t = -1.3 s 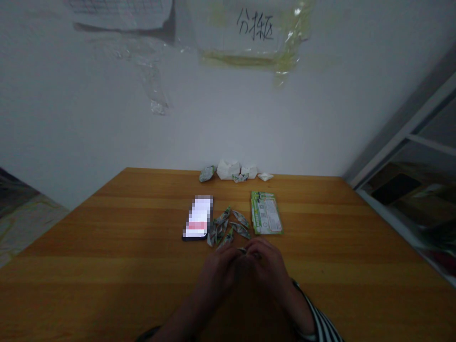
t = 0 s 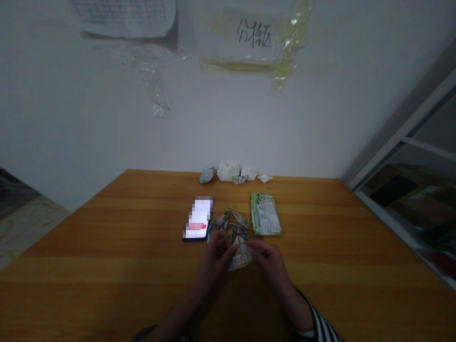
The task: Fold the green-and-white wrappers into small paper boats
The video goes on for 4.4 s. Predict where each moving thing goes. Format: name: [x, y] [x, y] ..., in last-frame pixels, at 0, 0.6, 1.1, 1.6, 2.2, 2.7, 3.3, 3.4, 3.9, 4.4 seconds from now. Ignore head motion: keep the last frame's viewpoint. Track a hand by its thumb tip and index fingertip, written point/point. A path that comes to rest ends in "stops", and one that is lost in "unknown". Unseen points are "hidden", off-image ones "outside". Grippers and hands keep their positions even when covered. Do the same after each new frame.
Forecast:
green-and-white wrapper: [240, 255] [242, 245] [241, 250] [247, 249] [245, 246] [245, 245] [244, 247] [244, 247] [247, 254] [240, 254]
left hand: [238, 246]/[232, 244] [240, 258]/[238, 238] [236, 248]/[240, 245] [236, 251]/[242, 252] [237, 254]/[239, 241] [235, 251]/[240, 240] [231, 249]/[240, 240] [233, 248]/[241, 242] [239, 259]/[252, 252] [238, 261]/[250, 245]
right hand: [248, 249]/[245, 245] [251, 255]/[246, 237] [249, 250]/[245, 244] [255, 244]/[250, 242] [250, 253]/[248, 243] [250, 252]/[248, 244] [257, 243]/[257, 249] [257, 243]/[256, 248] [254, 249]/[252, 252] [245, 258]/[243, 245]

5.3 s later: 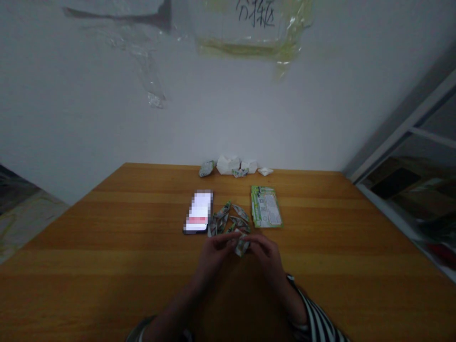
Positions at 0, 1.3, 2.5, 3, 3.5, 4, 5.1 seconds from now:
left hand: [240, 242]/[241, 234] [243, 247]/[244, 233] [240, 241]/[243, 238] [236, 235]/[242, 235] [237, 237]/[242, 244] [237, 234]/[243, 250] [243, 252]/[247, 250]
right hand: [249, 243]/[244, 242] [244, 245]/[249, 249] [243, 247]/[248, 244] [243, 252]/[236, 243] [241, 257]/[239, 250] [246, 244]/[244, 246] [252, 247]/[250, 250]

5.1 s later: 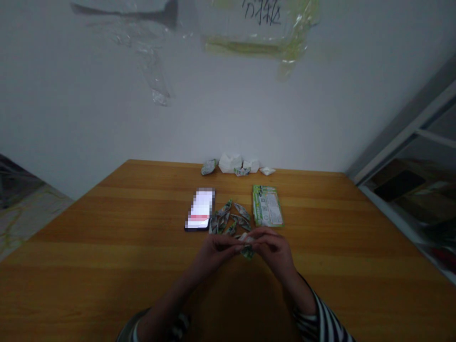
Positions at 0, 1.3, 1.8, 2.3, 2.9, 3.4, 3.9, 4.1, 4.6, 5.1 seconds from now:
green-and-white wrapper: [247, 245] [245, 241] [243, 250] [239, 249] [238, 252] [239, 249] [245, 249] [254, 244] [233, 247] [242, 240]
left hand: [244, 250]/[248, 248] [241, 237]/[242, 230] [244, 241]/[244, 234] [237, 236]/[239, 234] [241, 237]/[243, 236] [240, 236]/[242, 226] [244, 241]/[239, 227] [240, 237]/[241, 226] [234, 234]/[238, 226] unknown
right hand: [253, 245]/[251, 248] [253, 241]/[254, 244] [246, 246]/[250, 241] [249, 240]/[249, 253] [246, 249]/[246, 255] [247, 242]/[249, 258] [245, 242]/[246, 254] [248, 244]/[250, 252] [248, 252]/[241, 246] [252, 243]/[247, 242]

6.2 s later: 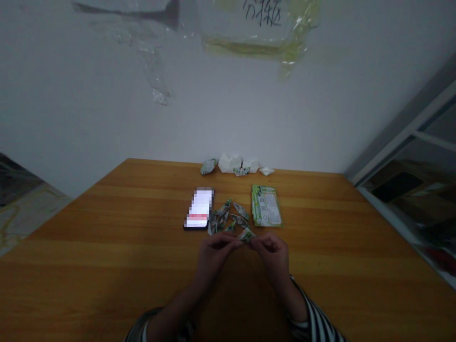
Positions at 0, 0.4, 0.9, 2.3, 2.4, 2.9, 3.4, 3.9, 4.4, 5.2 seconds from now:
green-and-white wrapper: [246, 237] [246, 239] [241, 247] [240, 244] [239, 243] [241, 241] [241, 246] [240, 244] hidden hidden
left hand: [240, 242]/[238, 244] [243, 241]/[231, 241] [241, 240]/[238, 248] [238, 244]/[245, 234] [237, 244]/[244, 232] [237, 238]/[241, 225] [240, 242]/[241, 239] [238, 251]/[241, 252] stops
right hand: [251, 240]/[256, 246] [251, 237]/[259, 232] [242, 247]/[246, 235] [248, 247]/[238, 240] [251, 243]/[242, 241] [249, 244]/[243, 242] [241, 247]/[244, 243] [244, 245]/[241, 238] [246, 253]/[237, 249] [245, 252]/[239, 252]

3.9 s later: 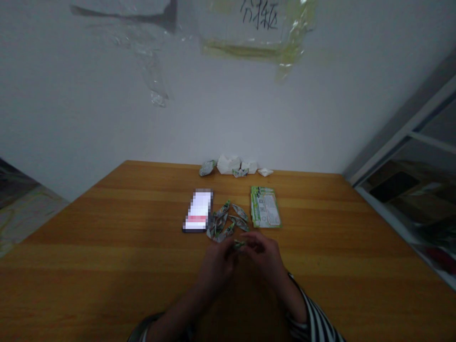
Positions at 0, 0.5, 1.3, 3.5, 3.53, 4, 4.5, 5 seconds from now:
right hand: [243, 246]/[240, 240] [245, 254]/[236, 251] [244, 253]/[238, 254] [244, 259]/[243, 241] [245, 258]/[243, 242] [248, 263]/[240, 248] [244, 243]/[245, 250] [248, 243]/[248, 249]

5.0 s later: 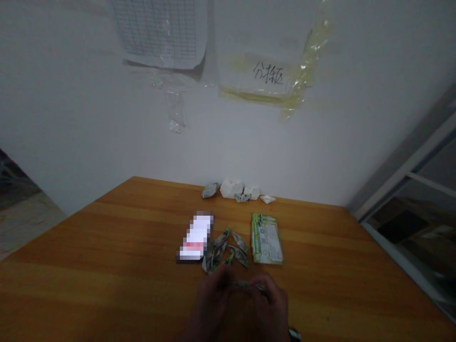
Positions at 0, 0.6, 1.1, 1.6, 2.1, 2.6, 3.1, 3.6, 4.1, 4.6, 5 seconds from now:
green-and-white wrapper: [244, 286] [242, 295] [243, 284] [228, 260] hidden hidden hidden hidden hidden hidden hidden
green-and-white wrapper: [266, 238] [266, 238] [266, 238] [266, 238] [267, 237] [266, 237] [247, 278] [237, 253] [245, 271] [243, 275] [243, 275]
pile of folded paper boats: [225, 251] [225, 251] [225, 251] [225, 251] [229, 245] [233, 231] stops
left hand: [233, 287]/[235, 284] [246, 297]/[244, 294] [242, 278]/[244, 286] [228, 272]/[228, 258] [224, 291]/[236, 251] [234, 247]/[243, 231] unknown
right hand: [248, 282]/[248, 290] [252, 279]/[249, 273] [249, 280]/[246, 265] [260, 268]/[258, 257] [266, 263]/[263, 249] [268, 260]/[262, 250] [259, 284]/[252, 284] [256, 276]/[253, 262] [251, 277]/[246, 275] [249, 278]/[245, 280] [249, 277]/[246, 280]

